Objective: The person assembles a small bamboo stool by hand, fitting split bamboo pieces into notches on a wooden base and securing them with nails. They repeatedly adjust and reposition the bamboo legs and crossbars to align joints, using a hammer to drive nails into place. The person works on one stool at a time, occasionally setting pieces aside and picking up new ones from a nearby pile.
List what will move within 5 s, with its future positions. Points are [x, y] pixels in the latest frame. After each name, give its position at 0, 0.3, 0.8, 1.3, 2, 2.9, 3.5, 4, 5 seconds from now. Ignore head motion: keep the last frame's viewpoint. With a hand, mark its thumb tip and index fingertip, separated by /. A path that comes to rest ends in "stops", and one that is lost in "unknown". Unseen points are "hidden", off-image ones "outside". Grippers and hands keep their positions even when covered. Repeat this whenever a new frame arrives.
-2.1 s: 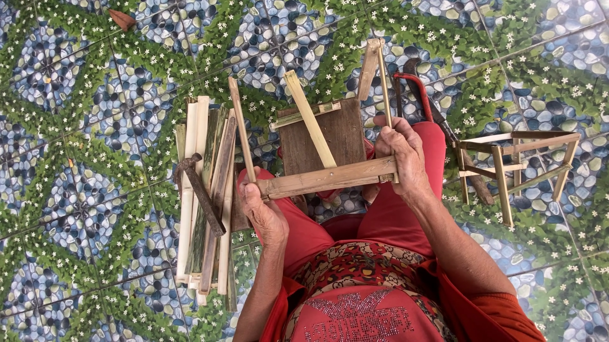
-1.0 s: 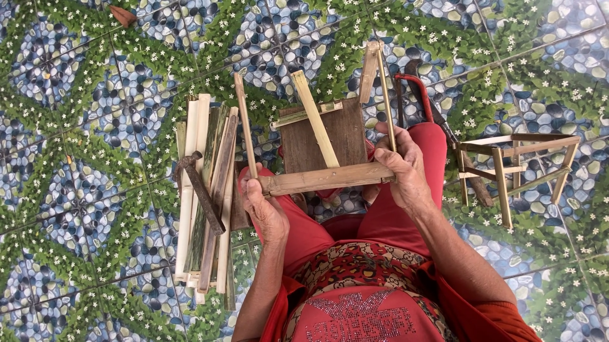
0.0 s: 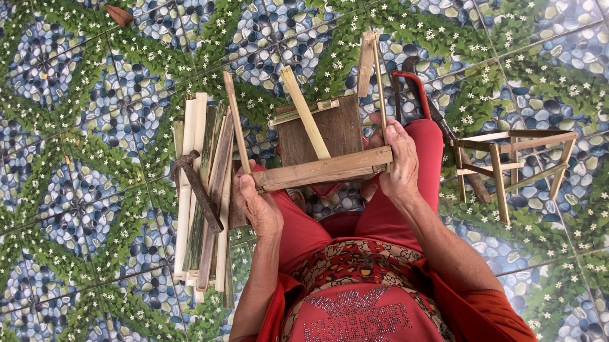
right hand: [388, 133]/[374, 121] [385, 133]/[372, 119] [383, 131]/[370, 116] [380, 134]/[370, 116] [384, 134]/[372, 116] [414, 151]/[423, 121] [413, 147]/[402, 113] [407, 146]/[373, 123] [399, 145]/[380, 114]

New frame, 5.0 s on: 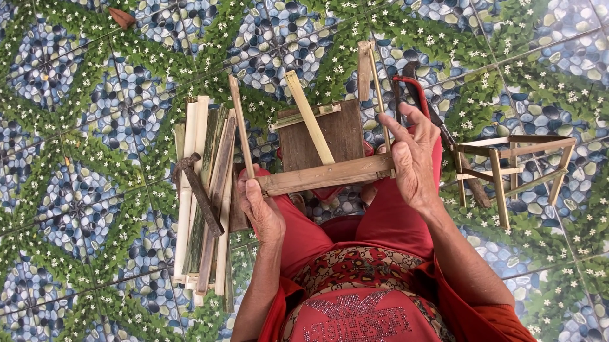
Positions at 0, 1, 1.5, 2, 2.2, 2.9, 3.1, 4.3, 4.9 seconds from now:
right hand: [400, 146]/[381, 116] [324, 187]/[325, 164] [325, 182]/[325, 163] [323, 183]/[318, 167] [319, 187]/[314, 165] stops

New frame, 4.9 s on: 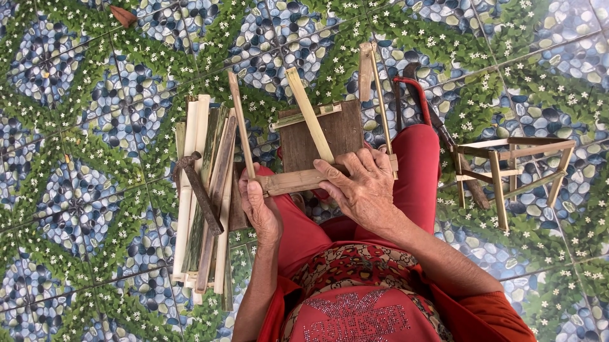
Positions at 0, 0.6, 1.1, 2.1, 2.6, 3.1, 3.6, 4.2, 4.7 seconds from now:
right hand: [320, 183]/[317, 163] [319, 181]/[314, 162] [321, 182]/[316, 164] [345, 178]/[338, 150] [380, 143]/[370, 127] [384, 147]/[379, 127] stops

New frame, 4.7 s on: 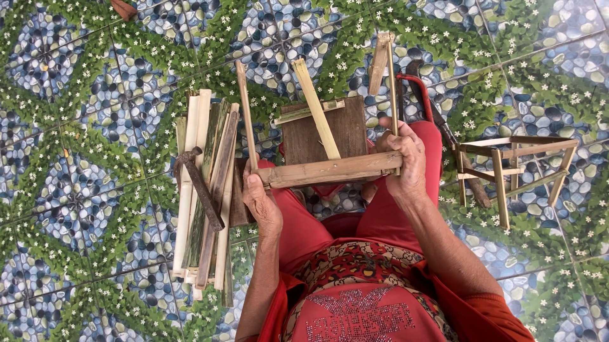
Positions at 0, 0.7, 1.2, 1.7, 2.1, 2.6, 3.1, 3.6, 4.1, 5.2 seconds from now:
partly assembled bamboo stool frame with wide crossbar: [329, 170] [328, 145] [327, 137] [324, 142] [323, 143] [323, 146] [322, 148] [324, 150] [325, 153] [326, 155]
left hand: [251, 177]/[250, 158] [247, 167]/[250, 147] [256, 143]/[250, 138] [242, 157]/[244, 138] [248, 158]/[248, 138] [248, 157]/[249, 138] [249, 159]/[249, 137] [251, 165]/[250, 141] stops
right hand: [389, 143]/[382, 120] [389, 112]/[379, 91] [385, 109]/[375, 91] [382, 114]/[372, 90] [384, 115]/[372, 90] [383, 119]/[374, 94] [381, 119]/[372, 92] [385, 116]/[370, 101] [381, 123]/[367, 103] [340, 167]/[319, 135]

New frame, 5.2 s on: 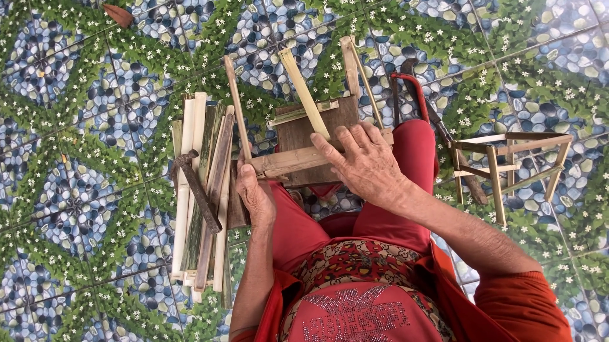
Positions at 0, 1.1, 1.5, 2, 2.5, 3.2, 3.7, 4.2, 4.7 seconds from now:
partly assembled bamboo stool frame with wide crossbar: [322, 155] [321, 157] [319, 158] [318, 155] [319, 157] [319, 174] [317, 216] [341, 203] [334, 195]
left hand: [245, 168]/[244, 146] [244, 170]/[242, 149] [244, 172]/[238, 152] [239, 169]/[235, 150] [246, 167]/[240, 149] [242, 181]/[233, 164] [230, 229]/[223, 196] [263, 201]/[262, 181] [266, 190]/[263, 175]
right hand: [336, 167]/[314, 135] [328, 167]/[314, 145] [329, 170]/[307, 146] [327, 167]/[307, 144] [325, 168]/[309, 148] [321, 179]/[317, 167] [329, 195]/[319, 202] [340, 196]/[338, 188] [357, 158]/[364, 135]

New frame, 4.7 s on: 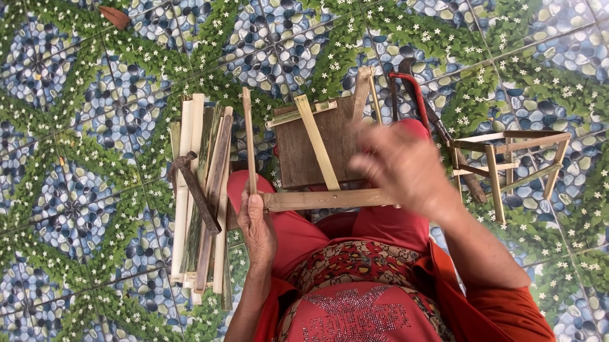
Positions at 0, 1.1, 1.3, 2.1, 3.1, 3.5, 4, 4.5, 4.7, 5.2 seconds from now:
partly assembled bamboo stool frame with wide crossbar: [328, 199] [323, 188] [323, 187] [325, 189] [324, 191] [323, 189] [323, 187] [330, 176] [334, 168] [334, 158]
left hand: [259, 196]/[257, 181] [249, 193]/[247, 176] [248, 193]/[245, 176] [247, 193]/[246, 174] [250, 196]/[248, 178] [257, 194]/[247, 177] [250, 196]/[242, 178] [254, 186]/[245, 165] [256, 180]/[248, 162] [258, 175]/[255, 159]
right hand: [349, 164]/[355, 141] [366, 66]/[359, 63] [367, 67]/[356, 56] [392, 133]/[385, 113] [387, 149]/[371, 138] [381, 149]/[370, 139] [380, 146]/[369, 136] [397, 132]/[382, 117] [400, 120]/[383, 106] [388, 105]/[377, 87]

